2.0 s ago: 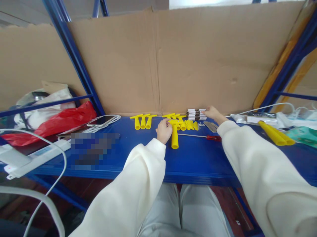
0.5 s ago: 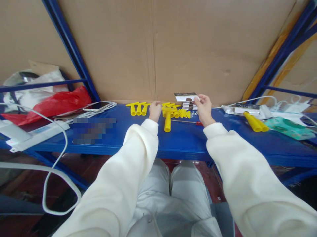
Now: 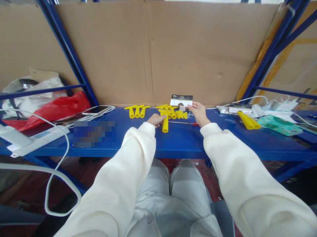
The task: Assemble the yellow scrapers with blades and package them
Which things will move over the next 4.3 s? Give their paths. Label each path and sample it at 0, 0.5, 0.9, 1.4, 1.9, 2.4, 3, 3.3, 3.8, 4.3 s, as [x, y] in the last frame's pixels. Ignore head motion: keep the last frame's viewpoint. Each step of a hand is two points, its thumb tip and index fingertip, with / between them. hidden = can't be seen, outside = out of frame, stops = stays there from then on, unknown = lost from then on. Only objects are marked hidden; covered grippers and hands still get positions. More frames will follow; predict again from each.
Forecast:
assembled yellow scraper: [165, 121] [160, 111] [155, 110] [157, 110] [165, 111] [178, 115] [177, 117] [178, 117] [181, 119] [180, 120]
black and white packaging card: [181, 101] [181, 99] [178, 106] [171, 110] [171, 109] [172, 107] [172, 107] [173, 107] [174, 106] [172, 109]
left hand: [167, 117]/[165, 120] [161, 108]/[161, 110] [155, 104]/[156, 106] [160, 106]/[162, 107] [162, 102]/[164, 104] [164, 108]/[167, 108] [163, 104]/[166, 106] [160, 102]/[169, 105] [166, 109]/[166, 105] [166, 111]/[159, 104]
right hand: [185, 104]/[188, 103] [185, 102]/[188, 104] [183, 102]/[187, 107] [176, 110]/[181, 112] [176, 110]/[181, 112] [178, 107]/[183, 110] [177, 107]/[182, 111] [178, 107]/[183, 110] [181, 107]/[183, 109] [177, 111]/[181, 104]

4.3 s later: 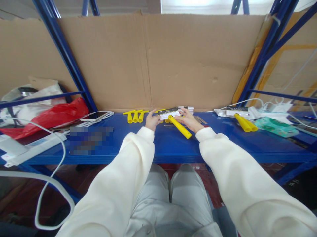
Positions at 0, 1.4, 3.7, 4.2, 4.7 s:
assembled yellow scraper: [177, 124] [179, 128] hidden hidden [245, 120]
left hand: [163, 116]/[157, 108] [164, 117]/[162, 110] [171, 119]/[170, 115] [171, 120]/[171, 116] [169, 121]/[171, 120]
right hand: [175, 116]/[178, 108] [170, 125]/[168, 121] unknown

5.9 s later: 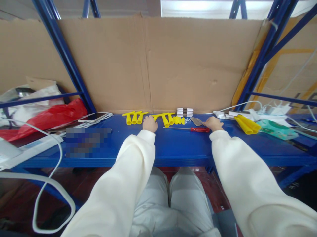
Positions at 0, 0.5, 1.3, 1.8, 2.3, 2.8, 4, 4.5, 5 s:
yellow scraper handle: [155, 118] [152, 114] [163, 115] [160, 113] [160, 116] [165, 124] stops
metal scraper blade: [200, 122] [202, 122] [201, 114] [188, 120] [201, 118] [177, 115] [175, 118] [175, 119] [176, 122]
left hand: [156, 123]/[153, 118] [157, 120]/[156, 119] [165, 122]/[164, 120] [163, 119]/[160, 116] [161, 117]/[161, 115] [169, 126]/[168, 122] stops
right hand: [200, 122]/[205, 123] [200, 122]/[207, 121] [199, 116]/[201, 118] [186, 119]/[189, 122] [199, 119]/[202, 122] [181, 116]/[181, 117] [177, 123]/[180, 122] [176, 127]/[178, 127] [172, 127]/[178, 127]

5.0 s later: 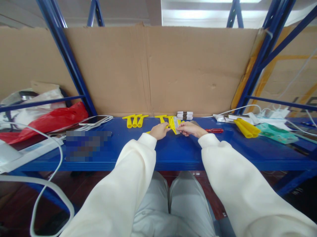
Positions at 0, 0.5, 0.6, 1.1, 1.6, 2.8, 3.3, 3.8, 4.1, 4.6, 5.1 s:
yellow clamp plate: [183, 124] [183, 124] [183, 124] [183, 124] [183, 124] [183, 124] [183, 123] [190, 120] [186, 122] [183, 120] [173, 128]
left hand: [169, 129]/[169, 127] [169, 130]/[171, 124] [170, 131]/[174, 124] [169, 129]/[174, 124] [168, 130]/[172, 125] [169, 131]/[174, 127] [168, 132]/[173, 127] [168, 132]/[173, 125] [168, 132]/[173, 125] [168, 132]/[171, 121] [169, 131]/[170, 119]
right hand: [173, 130]/[179, 130] [173, 132]/[178, 132] [173, 133]/[178, 133] [176, 125]/[179, 127] [183, 125]/[184, 126] [183, 126]/[184, 124] [185, 125]/[185, 124] [190, 112]/[190, 113] [185, 117]/[186, 118] [181, 117]/[185, 117] [170, 123]/[175, 120]

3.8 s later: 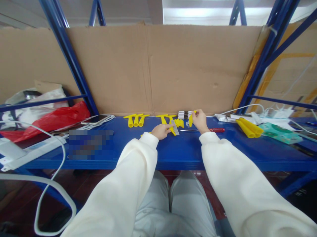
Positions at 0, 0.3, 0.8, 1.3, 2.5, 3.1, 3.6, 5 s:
yellow clamp plate: [191, 119] [187, 121] [185, 120] [175, 127] [175, 127] [176, 128] [177, 131] [178, 131]
small silver screw: hidden hidden hidden hidden hidden hidden [188, 125] [177, 125]
left hand: [169, 131]/[174, 125] [169, 131]/[174, 124] [169, 131]/[172, 121] [170, 131]/[171, 119] [170, 130]/[174, 124] [171, 131]/[176, 127] [172, 133]/[176, 130] [173, 133]/[178, 132]
right hand: [192, 112]/[191, 112] [186, 117]/[187, 118] [182, 116]/[186, 116] [171, 122]/[176, 120] [175, 124]/[177, 128] [192, 123]/[190, 124] [188, 127]/[187, 128] [176, 124]/[176, 124]

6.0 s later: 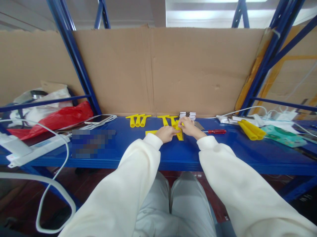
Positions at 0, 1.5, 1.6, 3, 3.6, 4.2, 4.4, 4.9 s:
yellow scraper handle: [171, 132] [169, 130] [169, 130] [164, 132] stops
yellow clamp plate: [180, 133] [176, 126] [177, 126] [169, 119] [172, 120] stops
left hand: [175, 134]/[179, 133] [172, 130]/[174, 121] [172, 130]/[175, 121] [171, 126]/[170, 124] [174, 126]/[173, 125] stops
right hand: [179, 125]/[177, 127] [173, 128]/[174, 129] [173, 128]/[174, 129] [189, 125]/[188, 125] [189, 125]/[187, 125] [189, 125]/[187, 127] [190, 125]/[187, 126] [195, 123]/[192, 122]

